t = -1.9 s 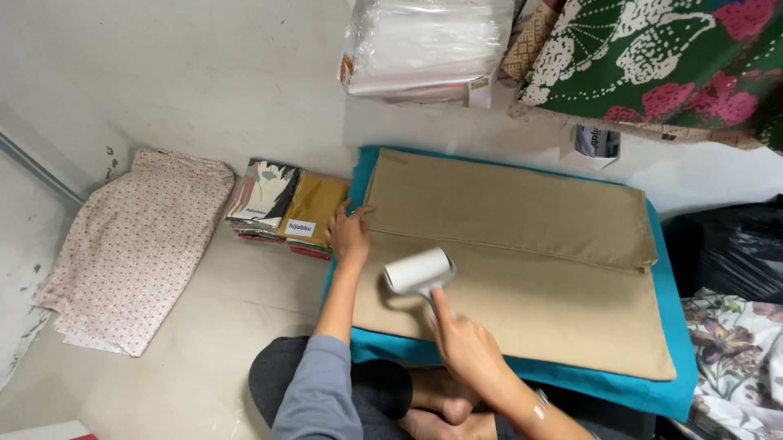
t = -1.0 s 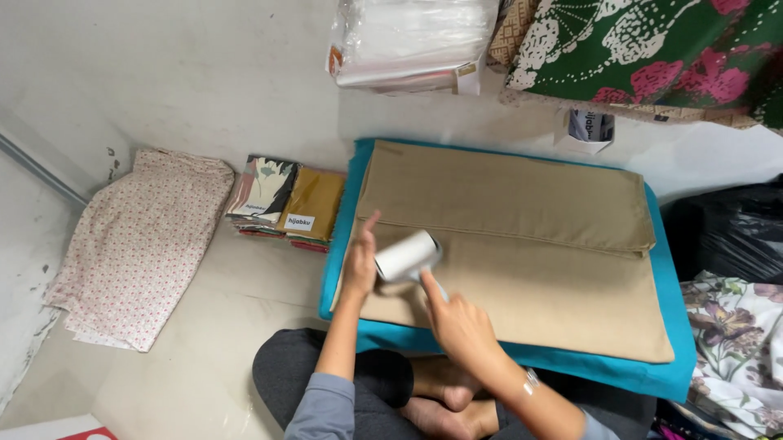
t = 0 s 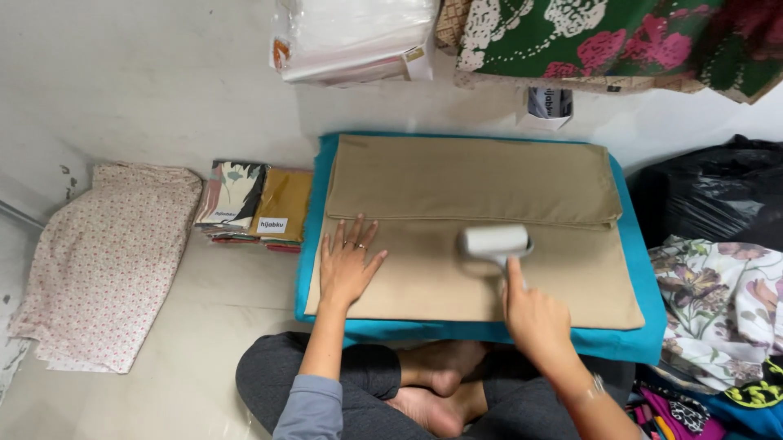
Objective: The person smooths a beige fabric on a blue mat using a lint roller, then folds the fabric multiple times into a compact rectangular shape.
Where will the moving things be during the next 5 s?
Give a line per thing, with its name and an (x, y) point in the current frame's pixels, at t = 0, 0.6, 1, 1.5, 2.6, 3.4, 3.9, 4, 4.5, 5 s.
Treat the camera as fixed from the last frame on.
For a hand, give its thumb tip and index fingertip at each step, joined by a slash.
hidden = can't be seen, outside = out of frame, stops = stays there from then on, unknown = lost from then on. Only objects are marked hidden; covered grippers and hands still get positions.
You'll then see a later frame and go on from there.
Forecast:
white lint roller: (502, 251) (565, 265) (606, 311) (612, 273) outside (769, 147) stops
left hand: (385, 254)/(373, 224) (381, 255)/(369, 223) (379, 254)/(366, 223) (377, 257)/(364, 225) (375, 260)/(361, 228) (351, 219)/(355, 209) (334, 193)/(341, 187) (330, 190)/(339, 181) (330, 217)/(335, 210) (356, 321)/(350, 303)
right hand: (505, 294)/(514, 262) (568, 307)/(582, 275) (608, 360)/(625, 325) (611, 321)/(627, 289) (779, 153)/(765, 142) (611, 223)/(610, 214) (630, 200)/(631, 192) (639, 197)/(642, 190) (624, 232)/(623, 224) (622, 319)/(621, 303)

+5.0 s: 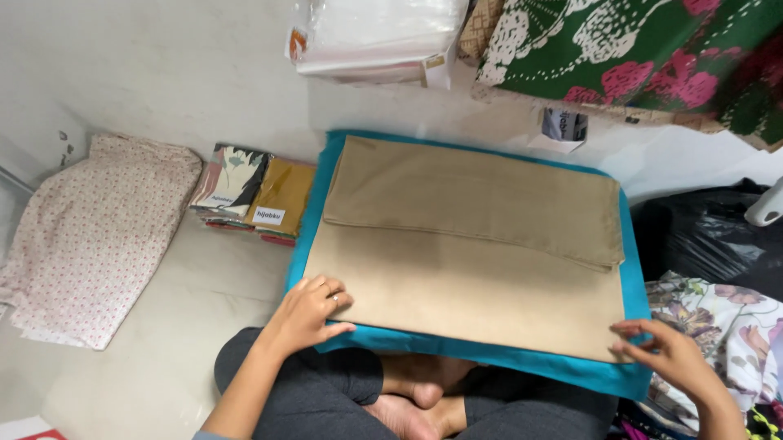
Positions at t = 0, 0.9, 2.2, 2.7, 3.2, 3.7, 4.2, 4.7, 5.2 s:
beige fabric: (471, 247) (475, 222) (479, 193) (484, 194) (489, 203) (488, 284) (460, 277) stops
left hand: (350, 321)/(346, 302) (307, 232)/(312, 227) (359, 140)/(355, 142) (369, 142)/(368, 139) (328, 160)/(330, 153) (284, 208)/(283, 197) (322, 210)/(317, 209) (420, 290)/(418, 260) (429, 318)/(430, 272)
right hand: (618, 347)/(618, 330) (652, 296)/(646, 290) (609, 181)/(610, 183) (613, 180)/(610, 178) (674, 205)/(669, 201) (723, 261)/(721, 256) (621, 254)/(621, 254) (477, 309)/(467, 292) (465, 336)/(458, 310)

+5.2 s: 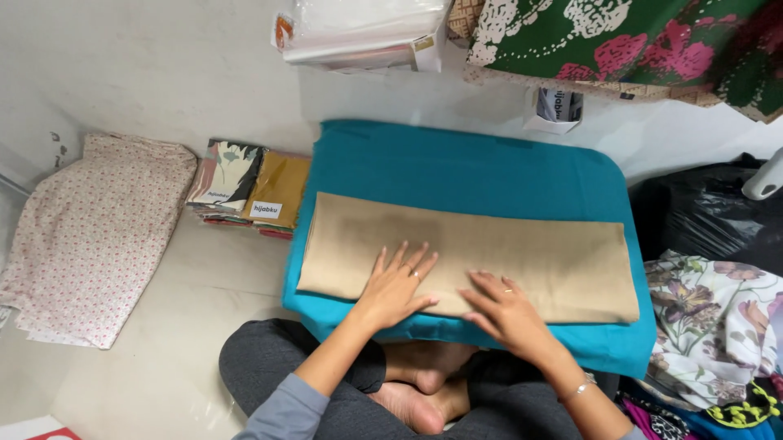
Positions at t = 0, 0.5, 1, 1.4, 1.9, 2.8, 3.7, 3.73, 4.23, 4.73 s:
beige fabric: (467, 260) (467, 260) (470, 261) (481, 262) (474, 263) (459, 281) (460, 287) (460, 287) (466, 290) (459, 295)
left hand: (433, 301)/(433, 256) (421, 227)/(418, 218) (404, 226)/(398, 200) (368, 218)/(364, 204) (331, 234)/(329, 232) (364, 325)/(357, 308) (314, 272)/(323, 263) (314, 270)/(323, 261) (318, 318)/(324, 314) (321, 217)/(307, 216)
right hand: (470, 317)/(462, 293) (592, 243)/(586, 220) (592, 245)/(595, 221) (611, 237)/(617, 230) (634, 261)/(633, 250) (587, 343)/(583, 314) (597, 335)/(589, 310) (602, 332)/(593, 308) (640, 351)/(619, 333) (606, 247)/(604, 228)

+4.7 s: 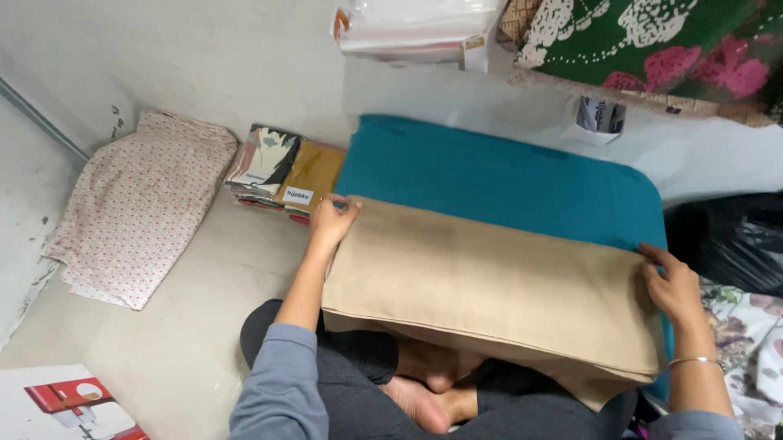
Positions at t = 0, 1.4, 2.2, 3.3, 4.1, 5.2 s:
beige fabric: (489, 296) (552, 295) (494, 271) (489, 276) (497, 256) (504, 283)
left hand: (358, 206)/(344, 204) (345, 133)/(324, 123) (369, 169)/(361, 150) (312, 319)/(300, 281) (322, 230)/(325, 223) (323, 268)/(325, 273)
right hand: (648, 266)/(647, 247) outside (665, 256)/(675, 244) (642, 411)/(664, 402) (681, 381)/(682, 365) (747, 403)/(729, 400)

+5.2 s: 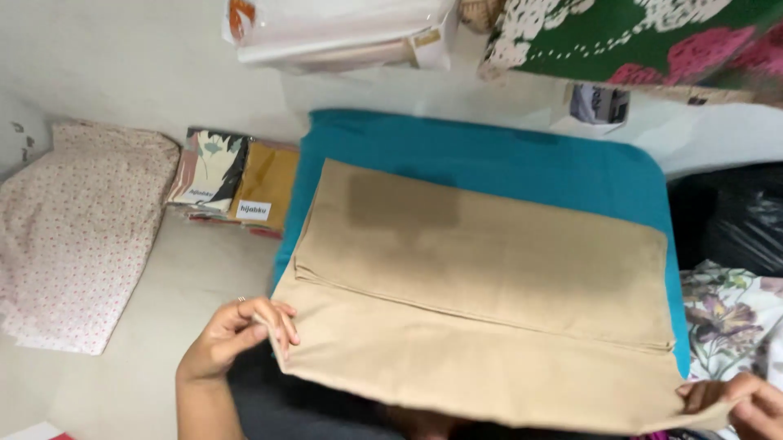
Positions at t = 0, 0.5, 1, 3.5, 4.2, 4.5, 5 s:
beige fabric: (483, 306) (473, 287) (474, 285) (501, 307) (479, 276) stops
left hand: (270, 329)/(272, 336) (334, 289)/(351, 273) (306, 227)/(331, 216) (303, 174)/(293, 145) (394, 187)/(392, 162) (414, 204)/(404, 174) (387, 297)/(380, 246)
right hand: (738, 401)/(721, 398) (593, 339)/(594, 308) (671, 298)/(658, 270) unknown

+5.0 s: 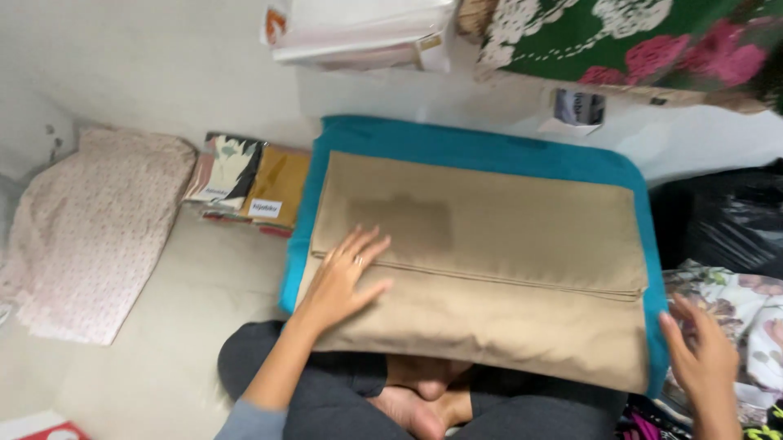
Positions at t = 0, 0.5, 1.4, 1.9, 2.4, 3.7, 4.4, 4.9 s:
left hand: (389, 282)/(384, 236) (306, 339)/(324, 315) (324, 229)/(305, 211) (320, 229)/(315, 214) (315, 225)/(307, 216) (321, 207)/(317, 179) (329, 151)/(329, 139) (329, 159)/(324, 145)
right hand: (661, 319)/(678, 301) (613, 382)/(647, 368) (564, 317)/(566, 285) (658, 250)/(648, 232) (612, 236)/(629, 219) (646, 228)/(624, 238) (622, 183)/(623, 174) (620, 185)/(632, 175)

